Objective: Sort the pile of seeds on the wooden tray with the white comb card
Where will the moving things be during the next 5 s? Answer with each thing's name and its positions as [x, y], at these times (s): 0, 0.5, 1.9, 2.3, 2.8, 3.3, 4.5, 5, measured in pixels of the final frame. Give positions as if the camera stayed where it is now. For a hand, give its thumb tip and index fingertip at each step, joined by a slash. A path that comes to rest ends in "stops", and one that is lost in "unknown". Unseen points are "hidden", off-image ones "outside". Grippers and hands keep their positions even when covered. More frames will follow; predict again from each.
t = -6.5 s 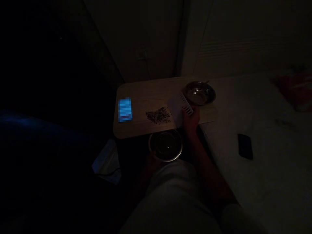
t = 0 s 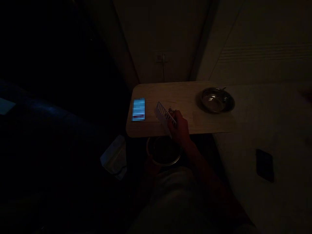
white comb card: [165, 117] [166, 121] [164, 129] [164, 139] [171, 131] [173, 143] [185, 126] [165, 129]
small steel bowl: [164, 150] [163, 149] [161, 149] [155, 149] [159, 149] [159, 148] [158, 146] [154, 149]
left hand: [152, 149]/[157, 145] [153, 151]/[158, 148] [149, 153]/[154, 148] [143, 154]/[148, 149] [148, 154]/[151, 148] [148, 154]/[151, 148] [146, 156]/[149, 148] [144, 157]/[145, 151]
right hand: [169, 120]/[170, 119] [171, 128]/[173, 128] [171, 136]/[171, 135] [173, 144]/[172, 145] [177, 139]/[176, 138] [179, 149]/[179, 149] [192, 132]/[199, 134] [171, 135]/[174, 136]

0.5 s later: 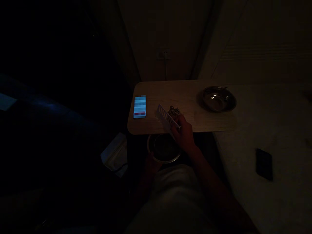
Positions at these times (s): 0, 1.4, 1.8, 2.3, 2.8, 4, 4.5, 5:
white comb card: [167, 119] [165, 126] [166, 136] [173, 129] [174, 140] [186, 124] [166, 126] [149, 126]
small steel bowl: [164, 147] [162, 147] [155, 146] [159, 146] [159, 146] [158, 144] [154, 147] [154, 146]
left hand: [153, 149]/[159, 146] [149, 151]/[155, 146] [144, 152]/[149, 146] [148, 151]/[152, 146] [148, 152]/[151, 145] [147, 153]/[149, 146] [144, 154]/[146, 149] [145, 152]/[147, 147]
right hand: [173, 125]/[174, 125] [172, 134]/[172, 133] [174, 141]/[174, 142] [178, 137]/[177, 135] [180, 146]/[180, 146] [193, 130]/[200, 132] [172, 132]/[176, 134] [157, 130]/[151, 128]

